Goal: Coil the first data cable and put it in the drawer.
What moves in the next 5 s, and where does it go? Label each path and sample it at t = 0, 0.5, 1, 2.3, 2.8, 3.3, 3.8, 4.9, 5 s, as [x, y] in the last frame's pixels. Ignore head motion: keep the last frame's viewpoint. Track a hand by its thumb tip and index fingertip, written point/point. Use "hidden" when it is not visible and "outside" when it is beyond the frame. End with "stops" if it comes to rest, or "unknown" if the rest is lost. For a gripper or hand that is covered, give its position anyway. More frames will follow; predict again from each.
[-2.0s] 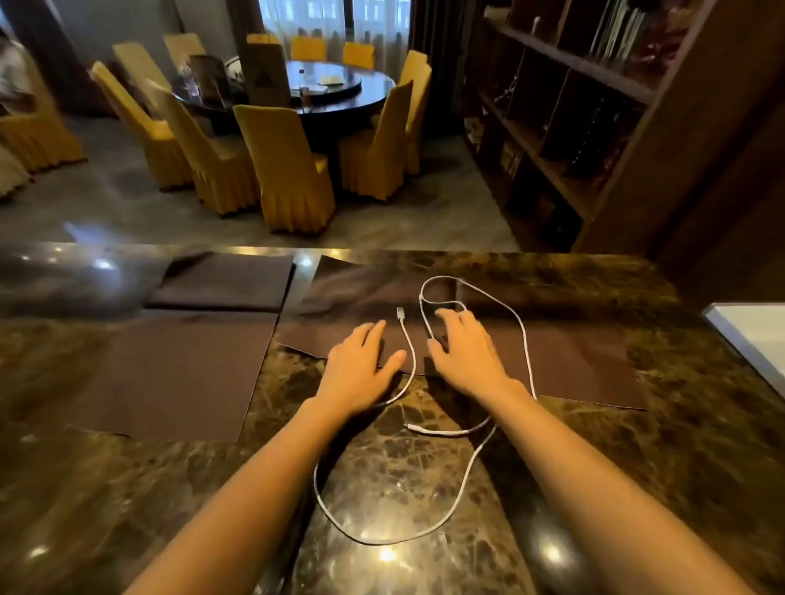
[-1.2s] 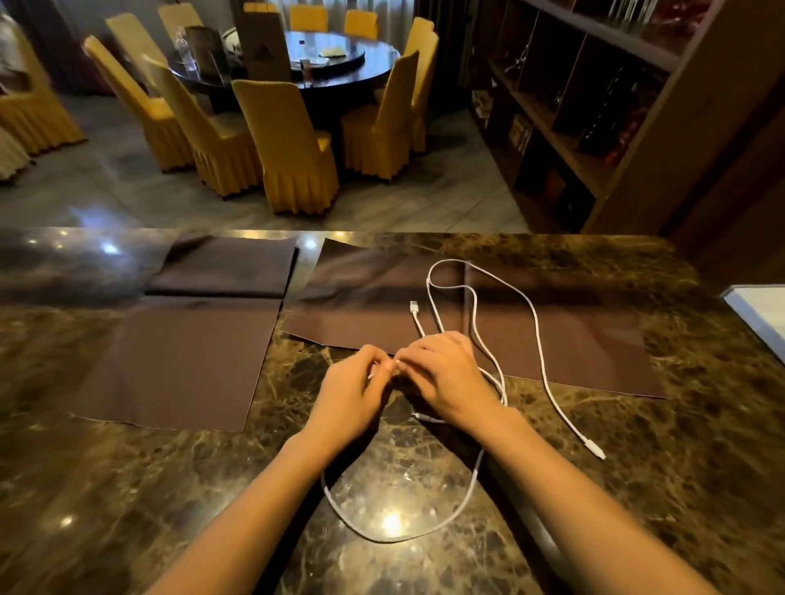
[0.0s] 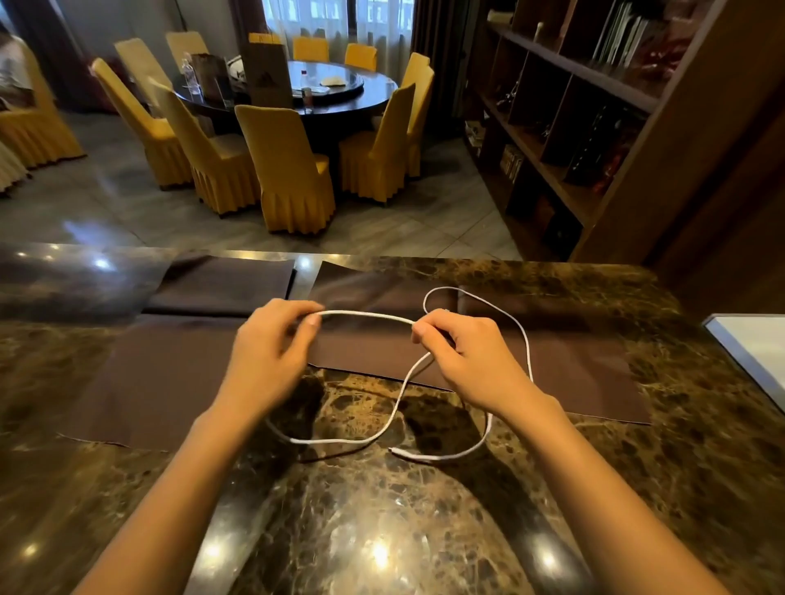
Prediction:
white USB data cable: [356, 439] [360, 496] [350, 504] [414, 428] [395, 407] [401, 388] [421, 421] [424, 436] [427, 439]
left hand: [315, 317]/[322, 309] [342, 327]/[348, 309] [362, 339]/[369, 326] [414, 426]/[409, 468] [409, 363]/[366, 413] [402, 393]/[428, 459] [419, 436]/[415, 482] [422, 452]/[405, 511] [421, 444]/[396, 506]
right hand: [420, 324]/[413, 343] [421, 327]/[416, 352] [401, 365]/[390, 395] [411, 396]/[392, 418] [390, 426]/[369, 468] [449, 376]/[432, 405] [454, 347]/[438, 346] [439, 364]/[413, 373] [430, 373]/[401, 386]

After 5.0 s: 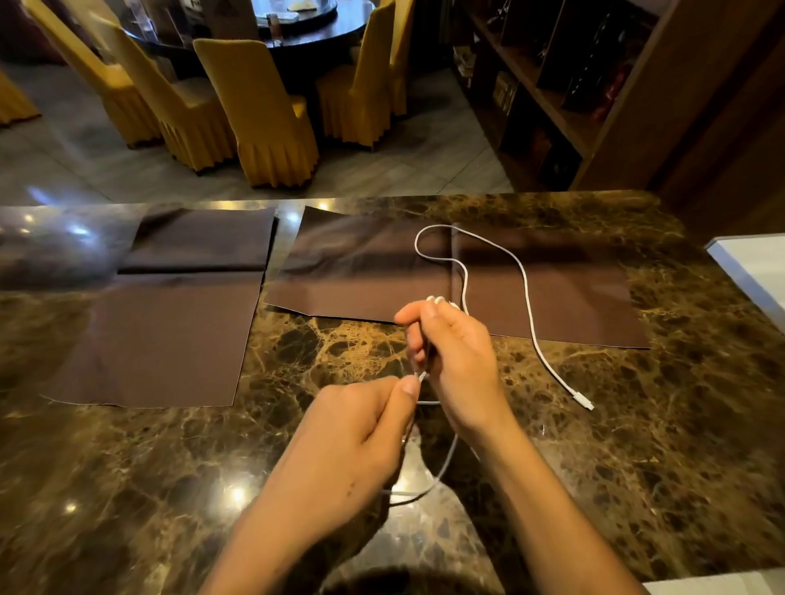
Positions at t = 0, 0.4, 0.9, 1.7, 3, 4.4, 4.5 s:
white USB data cable: [423, 374] [400, 359] [412, 366] [407, 373] [430, 348] [388, 362] [389, 363]
left hand: [417, 378]/[394, 440] [401, 308]/[377, 376] [432, 300]/[385, 364] [410, 289]/[371, 344] [429, 382]/[427, 442] [433, 279]/[367, 339] [435, 275]/[371, 339]
right hand: [423, 306]/[393, 322] [404, 338]/[384, 383] [395, 366]/[389, 409] [402, 380]/[377, 423] [439, 272]/[419, 300] [384, 362]/[356, 417] [387, 362]/[346, 416]

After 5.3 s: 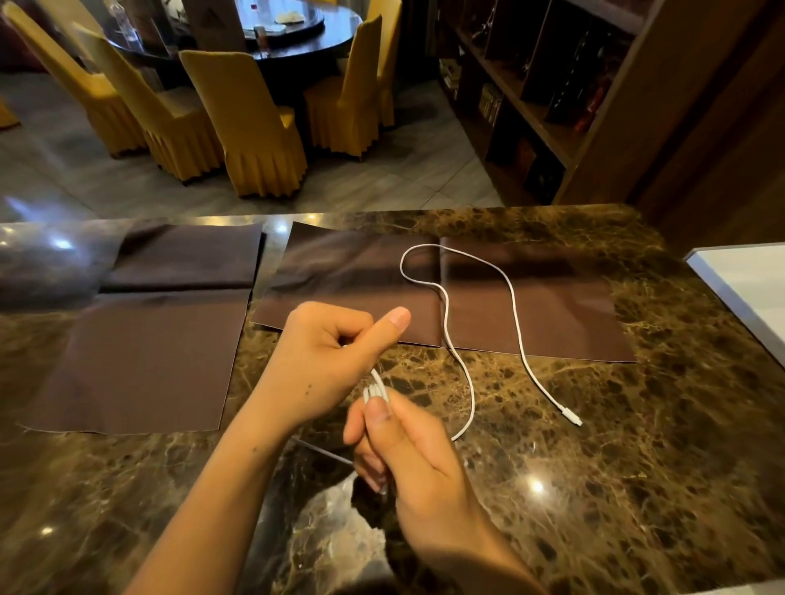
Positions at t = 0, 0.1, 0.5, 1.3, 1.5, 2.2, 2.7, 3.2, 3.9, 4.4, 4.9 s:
white USB data cable: [375, 391] [377, 390] [422, 356] [412, 357] [396, 380] [400, 401] [457, 336] [451, 366] [424, 390] [424, 417] [413, 408]
left hand: [403, 312]/[343, 369] [401, 320]/[347, 381] [414, 356]/[439, 393] [410, 402]/[391, 463] [397, 367]/[386, 427] [421, 328]/[377, 397] [417, 380]/[447, 406] [414, 384]/[439, 425] [405, 400]/[416, 430] [409, 394]/[413, 426] [405, 355]/[425, 415]
right hand: [372, 395]/[343, 435] [373, 392]/[349, 446] [441, 325]/[425, 367] [408, 332]/[379, 359] [391, 358]/[361, 387] [411, 388]/[398, 464] [492, 307]/[486, 378] [469, 328]/[487, 408] [442, 340]/[443, 398] [414, 373]/[426, 415] [416, 350]/[426, 406]

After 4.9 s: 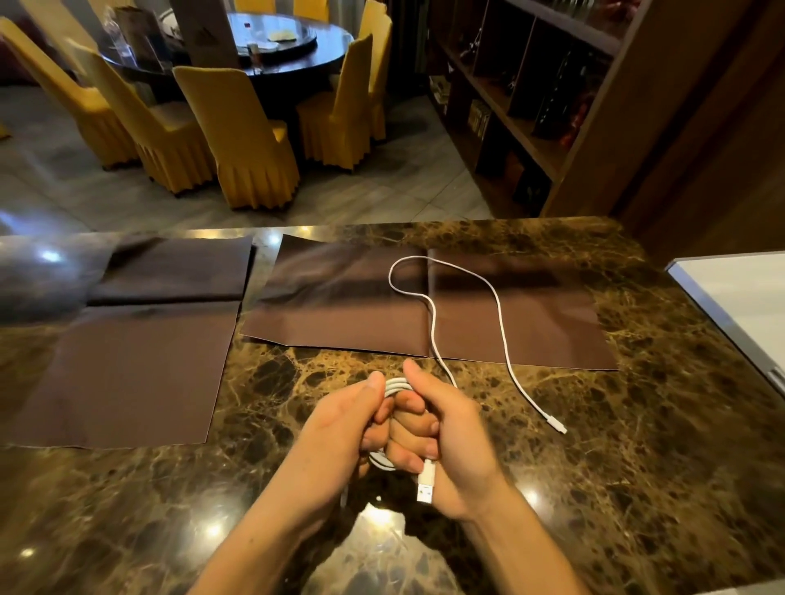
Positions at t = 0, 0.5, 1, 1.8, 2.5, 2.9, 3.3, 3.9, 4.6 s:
white USB data cable: [395, 417] [401, 408] [395, 403] [391, 391] [418, 388] [387, 397] [365, 413] [368, 444] [359, 442]
left hand: [388, 365]/[407, 424] [371, 447]/[389, 431] [384, 405]/[402, 401] [392, 400]/[407, 405] [373, 435]/[391, 448] [388, 390]/[403, 400] [356, 380]/[378, 413] [360, 417]/[372, 444] [337, 410]/[345, 446]
right hand: [399, 360]/[408, 415] [429, 350]/[436, 398] [419, 353]/[427, 409] [416, 348]/[407, 399] [451, 335]/[447, 377] [403, 349]/[407, 398] [375, 361]/[368, 409] [375, 397]/[363, 442] [373, 456]/[364, 451]

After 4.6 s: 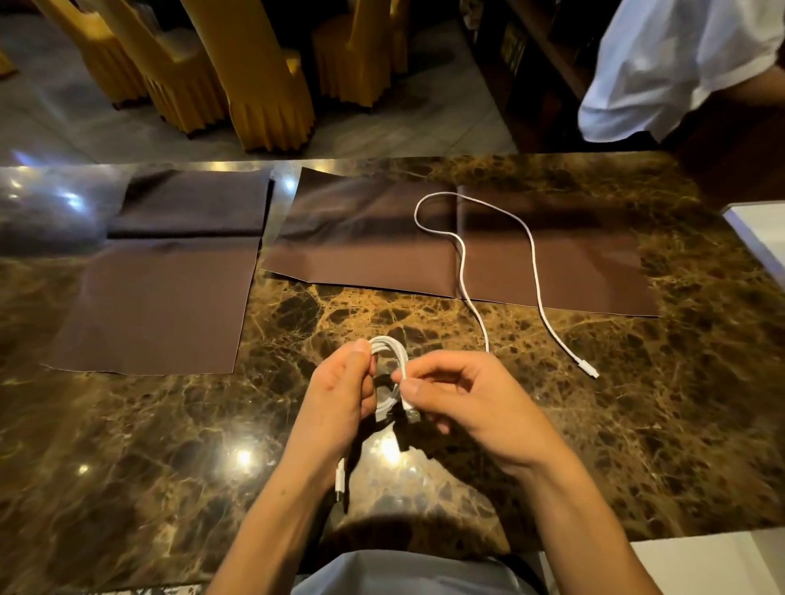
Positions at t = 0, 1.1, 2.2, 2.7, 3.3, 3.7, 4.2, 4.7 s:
white USB data cable: [388, 374] [384, 370] [374, 381] [368, 390] [334, 419] [359, 439] [585, 543] outside
left hand: [364, 343]/[374, 378] [355, 335]/[362, 365] [356, 340]/[372, 385] [345, 381]/[360, 371] [319, 402]/[337, 395] [340, 422]/[355, 413] [535, 515]/[555, 506] outside
right hand: [404, 387]/[394, 382] [411, 374]/[399, 394] [392, 372]/[380, 366] [398, 380]/[391, 359] [371, 414]/[371, 394] [396, 441]/[397, 416] [612, 553]/[613, 518] outside

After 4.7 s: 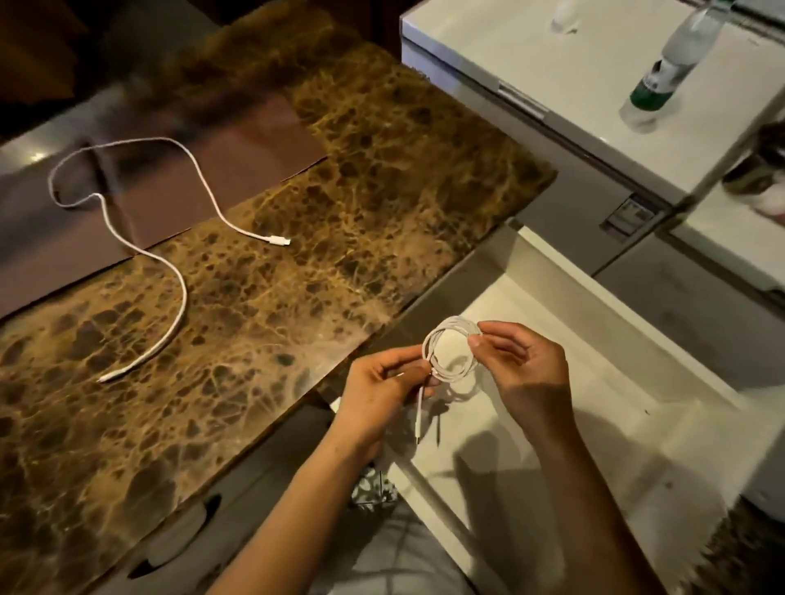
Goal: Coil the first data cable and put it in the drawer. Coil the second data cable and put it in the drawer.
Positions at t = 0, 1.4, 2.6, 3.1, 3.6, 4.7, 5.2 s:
white USB data cable: [450, 351] [327, 314] outside outside outside stops
thin white data cable: [83, 167] [83, 167] [83, 167] [83, 167] [39, 218] [97, 219] [59, 237]
left hand: [424, 369]/[435, 351] [296, 337]/[303, 315] outside outside [0, 283]/outside [19, 226]/[28, 218] [79, 257]/[110, 270]
right hand: [474, 342]/[477, 327] [348, 310]/[344, 278] outside [91, 254]/[103, 213] [0, 247]/[4, 274] [105, 236]/[78, 257] [33, 144]/outside

